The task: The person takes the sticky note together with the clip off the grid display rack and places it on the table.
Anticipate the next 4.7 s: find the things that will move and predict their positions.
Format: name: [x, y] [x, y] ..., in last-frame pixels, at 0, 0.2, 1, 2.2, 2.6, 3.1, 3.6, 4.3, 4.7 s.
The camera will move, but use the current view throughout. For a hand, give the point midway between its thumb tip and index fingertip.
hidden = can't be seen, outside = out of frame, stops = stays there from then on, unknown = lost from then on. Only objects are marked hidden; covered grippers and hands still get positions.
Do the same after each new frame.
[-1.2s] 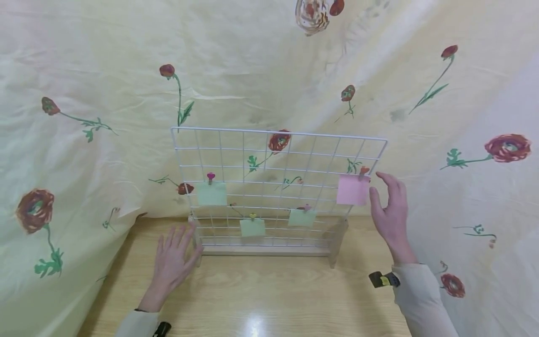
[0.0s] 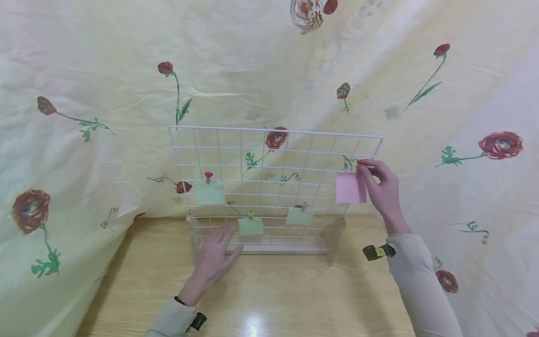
pink sticky note: [350, 188] [350, 188] [350, 188] [351, 185] [351, 188] [348, 189] [346, 196] [327, 209] [315, 213]
wooden clip with orange heart: [359, 168] [358, 168] [357, 168] [358, 170] [358, 171] [358, 171] [364, 171] [359, 189] [355, 196]
left hand: [249, 235] [257, 238] [314, 222] [350, 180] [350, 178] [346, 180] [343, 186] [324, 198] [313, 202]
right hand: [370, 165] [369, 164] [370, 167] [371, 169] [370, 170] [370, 169] [378, 167] [372, 186] [367, 193]

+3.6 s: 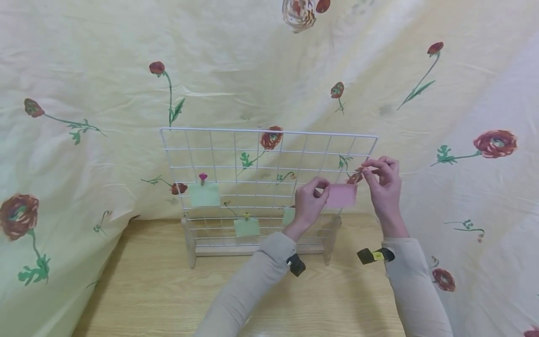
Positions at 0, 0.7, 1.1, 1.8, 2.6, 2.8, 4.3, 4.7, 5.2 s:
pink sticky note: [341, 196] [322, 209] [310, 213] [294, 217] [279, 228] [275, 232] [234, 258] [220, 261] [207, 270]
wooden clip with orange heart: [359, 170] [354, 189] [350, 195] [347, 207] [340, 220] [336, 223] [327, 248] [325, 254] [328, 257]
left hand: [338, 186] [319, 198] [308, 202] [291, 206] [278, 216] [274, 220] [233, 247] [219, 254] [205, 261]
right hand: [372, 166] [366, 186] [362, 193] [360, 203] [350, 217] [348, 221] [338, 242] [336, 249] [339, 251]

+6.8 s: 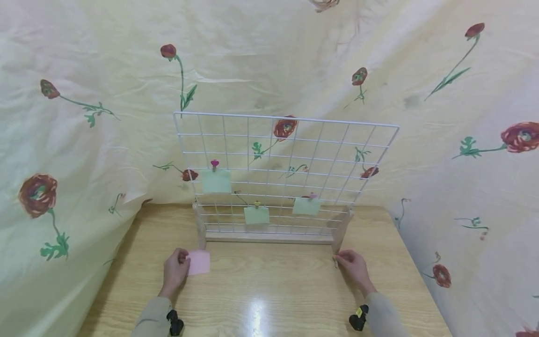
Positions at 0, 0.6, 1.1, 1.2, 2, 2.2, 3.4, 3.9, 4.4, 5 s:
left hand: [196, 257] [195, 259] [193, 257] [193, 256] [202, 252] [203, 252] [215, 244] [225, 242] [235, 242] [253, 236]
right hand: [346, 256] [346, 257] [350, 257] [352, 256] [350, 243] [349, 241] [334, 212] [328, 199] [322, 195] [321, 197]

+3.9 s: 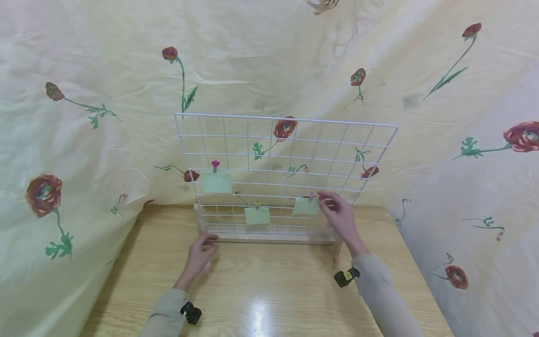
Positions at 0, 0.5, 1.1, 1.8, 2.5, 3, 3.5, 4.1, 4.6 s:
left hand: [226, 242] [236, 242] [254, 237] [274, 230] [291, 215] [303, 206] stops

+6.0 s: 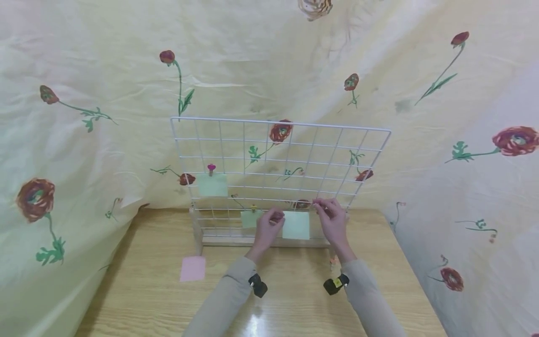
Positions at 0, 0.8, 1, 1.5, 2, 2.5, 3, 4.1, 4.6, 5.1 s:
light green sticky note: [296, 226] [274, 242] [271, 245] [261, 248] [251, 253] [241, 253] [233, 255] [226, 258] stops
wooden clip with light pink heart: [315, 205] [319, 227] [319, 230] [324, 240] [330, 248] [334, 251] [337, 256] [339, 264] stops
left hand: [293, 217] [273, 234] [269, 236] [260, 241] [250, 246] [240, 248] [231, 249] [226, 253] stops
right hand: [323, 204] [329, 225] [330, 228] [334, 237] [339, 246] [344, 249] [347, 252] [350, 259] stops

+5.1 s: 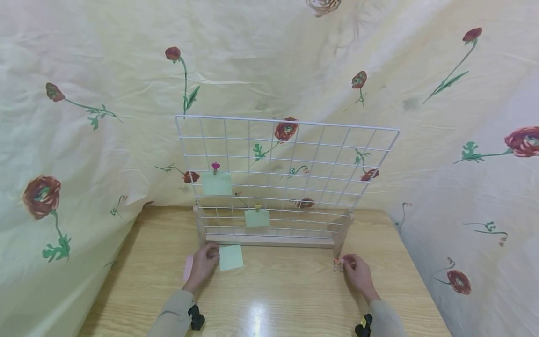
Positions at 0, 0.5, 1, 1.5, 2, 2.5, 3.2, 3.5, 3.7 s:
left hand: [227, 252] [232, 251] [239, 243] [247, 231] [254, 222] [254, 218] stops
right hand: [353, 259] [357, 258] [342, 253] [328, 248] [314, 241] [306, 234] [295, 225] [291, 220] [289, 217]

